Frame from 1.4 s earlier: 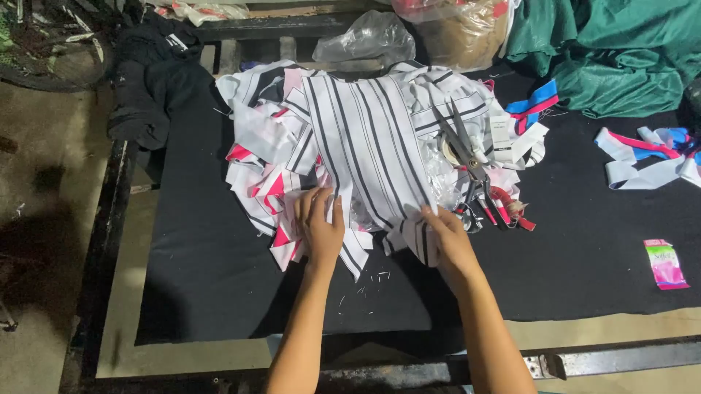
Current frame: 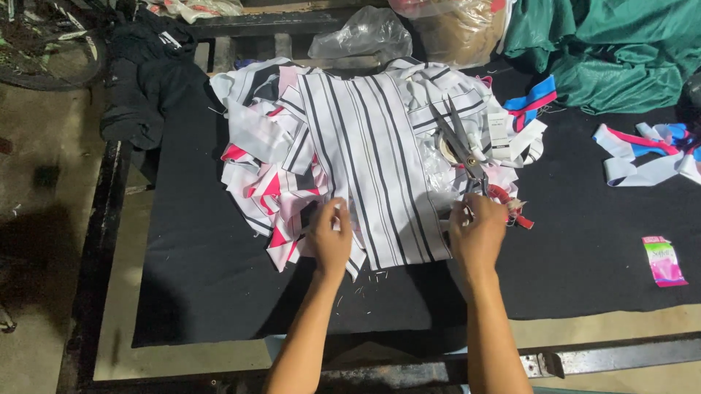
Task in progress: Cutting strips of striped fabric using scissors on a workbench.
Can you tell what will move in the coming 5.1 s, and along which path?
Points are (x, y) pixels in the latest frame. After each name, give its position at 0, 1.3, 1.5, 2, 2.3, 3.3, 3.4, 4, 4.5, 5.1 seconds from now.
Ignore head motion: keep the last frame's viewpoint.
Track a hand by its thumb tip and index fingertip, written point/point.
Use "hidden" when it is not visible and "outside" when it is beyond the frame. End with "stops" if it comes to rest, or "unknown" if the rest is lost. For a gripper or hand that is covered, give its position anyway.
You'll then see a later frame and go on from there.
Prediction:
large tailor's scissors: (472, 166) (474, 166) (473, 165) (475, 171) (473, 169) (365, 220) (359, 220) (382, 222) (378, 225) (359, 240)
left hand: (342, 206)/(344, 202) (335, 193)/(328, 179) (336, 194)/(336, 182) (330, 190)/(330, 181) (331, 188)/(329, 182) (339, 196)/(318, 177) (338, 193)/(327, 176) (328, 188)/(331, 189) (332, 175)/(334, 191) (324, 160)/(322, 183)
right hand: (459, 205)/(461, 198) (471, 216)/(487, 199) (473, 218)/(483, 203) (469, 210)/(483, 197) (462, 207)/(474, 191) (397, 251)/(367, 262) (383, 265)/(380, 267) (390, 270)/(390, 273) (396, 268)/(379, 273) (378, 279)/(367, 300)

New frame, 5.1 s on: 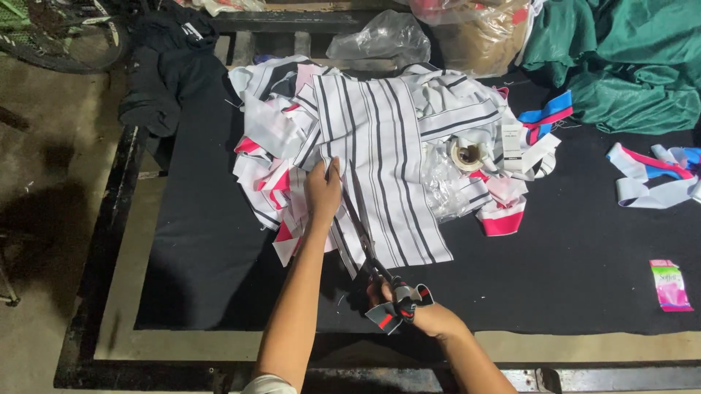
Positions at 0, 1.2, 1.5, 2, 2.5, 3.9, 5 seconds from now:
large tailor's scissors: (365, 241) (368, 239) (367, 230) stops
left hand: (335, 159)/(331, 182) (344, 179)/(343, 176) (346, 181)/(345, 204) (348, 186)/(345, 177) (343, 191)/(340, 181) (341, 195)/(335, 188) (341, 194)/(333, 187)
right hand: (381, 280)/(369, 301) (371, 275)/(371, 283) (373, 275)/(381, 252) (369, 254)/(370, 266) (372, 255)/(373, 267) (370, 259)/(376, 272) (373, 263)/(377, 274)

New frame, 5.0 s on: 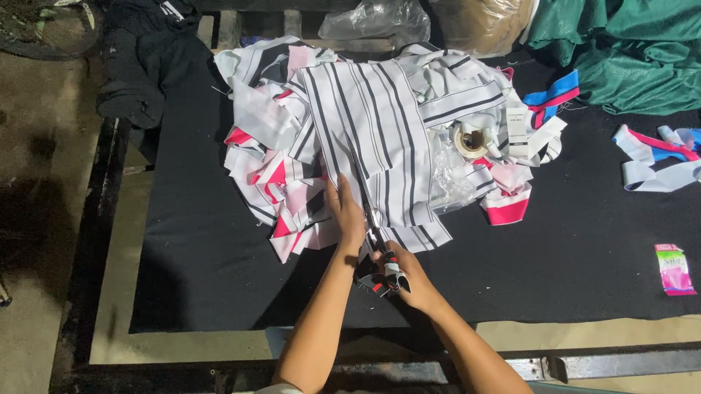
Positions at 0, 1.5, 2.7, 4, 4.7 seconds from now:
large tailor's scissors: (371, 219) (371, 220) (403, 243) (490, 163) (490, 163)
left hand: (340, 187)/(331, 179) (342, 180)/(330, 180) (331, 178)/(321, 175) (371, 185)/(341, 169) (361, 186)/(355, 190)
right hand: (377, 259)/(381, 269) (380, 258)/(386, 270) (428, 289)/(428, 290) (444, 210)/(455, 203) (445, 221)/(436, 216)

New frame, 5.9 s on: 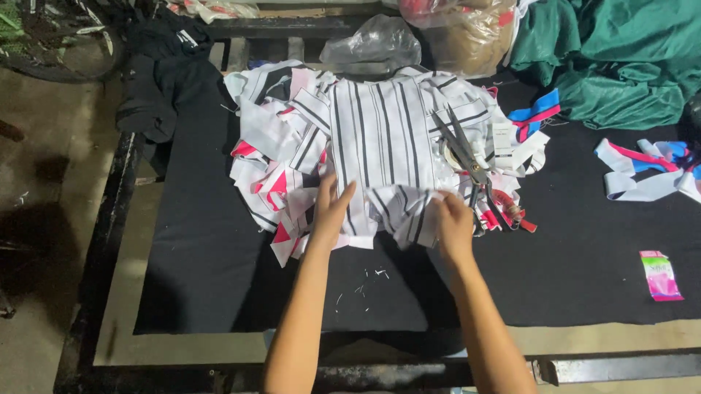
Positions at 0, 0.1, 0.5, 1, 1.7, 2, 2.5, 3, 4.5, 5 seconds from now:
large tailor's scissors: (475, 171) (475, 171) (475, 171) (475, 171) (475, 171) (480, 173) (479, 173) (479, 175) (406, 238) (394, 244)
left hand: (357, 180)/(338, 172) (354, 189)/(335, 178) (363, 204)/(328, 171) (352, 230)/(322, 194) (355, 162)/(340, 164) (346, 167)/(337, 168) (345, 181)/(341, 186) (349, 186)/(349, 193) (347, 174)/(337, 177) (346, 179)/(345, 174)
right hand: (434, 200)/(430, 196) (431, 211)/(426, 202) (432, 213)/(434, 200) (443, 218)/(439, 206) (480, 218)/(489, 203) (477, 218)/(491, 206) (475, 219)/(498, 200) (480, 225)/(493, 208) (442, 283)/(404, 282) (430, 305)/(454, 328)

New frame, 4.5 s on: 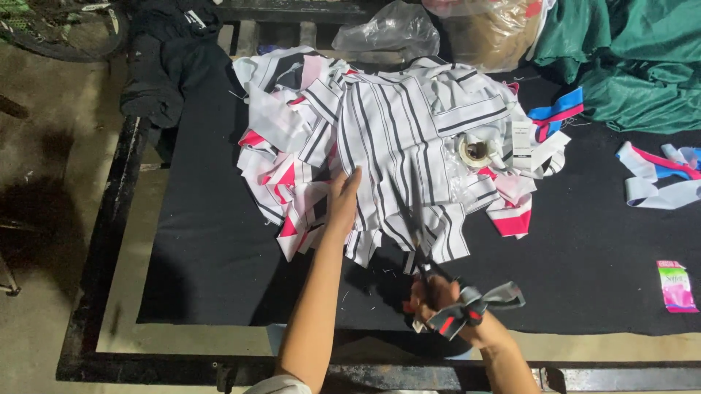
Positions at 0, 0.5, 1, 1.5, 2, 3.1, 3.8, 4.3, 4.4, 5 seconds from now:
large tailor's scissors: (419, 241) (403, 243) (392, 226) (384, 209) stops
left hand: (358, 169)/(346, 170) (355, 173)/(354, 168) (363, 175)/(360, 169) (366, 176)/(362, 169) (364, 178)/(362, 171) stops
right hand: (455, 287)/(413, 283) (437, 306)/(461, 330) (407, 256)/(395, 266) (390, 235)/(387, 248) (392, 237)/(389, 244) (459, 262)/(457, 264) (394, 250)/(397, 252) (385, 250)/(388, 252) (384, 250)/(387, 252) (388, 246)/(392, 265)

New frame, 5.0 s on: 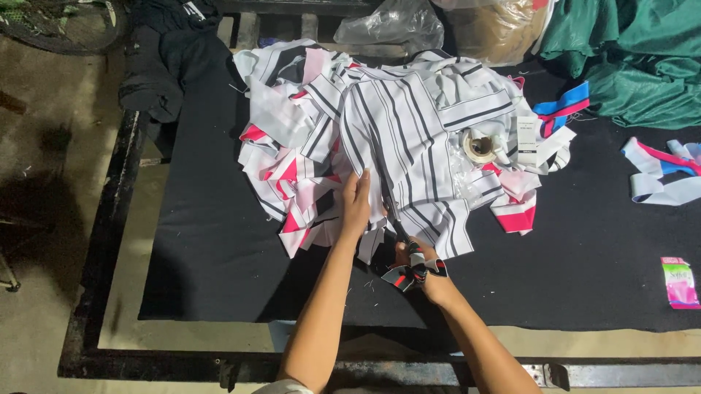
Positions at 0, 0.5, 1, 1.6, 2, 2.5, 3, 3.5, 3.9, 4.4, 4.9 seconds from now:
large tailor's scissors: (390, 207) (390, 206) (390, 206) (405, 230) (482, 241) (496, 152) (500, 157) stops
white fabric panel with black stripes: (403, 165) (403, 165) (402, 164) (398, 166) (395, 165) (398, 165) (399, 166) (399, 168) (411, 196) (452, 133) (411, 159)
left hand: (364, 178)/(363, 169) (363, 178)/(362, 169) (364, 178)/(362, 169) (358, 172)/(346, 165) (357, 174)/(344, 161) (358, 172)/(340, 154) (360, 173)/(347, 166) (368, 179)/(362, 183) (373, 191)/(371, 202) (373, 96)/(390, 91) (351, 175)/(352, 176)
right hand: (390, 245)/(394, 264) (393, 241)/(393, 252) (398, 243)/(396, 254) (437, 272)/(418, 282) (489, 270)/(481, 263) (494, 200)/(507, 188) (505, 194)/(515, 185) (454, 202)/(459, 201) (482, 212)/(466, 208) (557, 122)/(533, 109) (450, 195)/(453, 203)

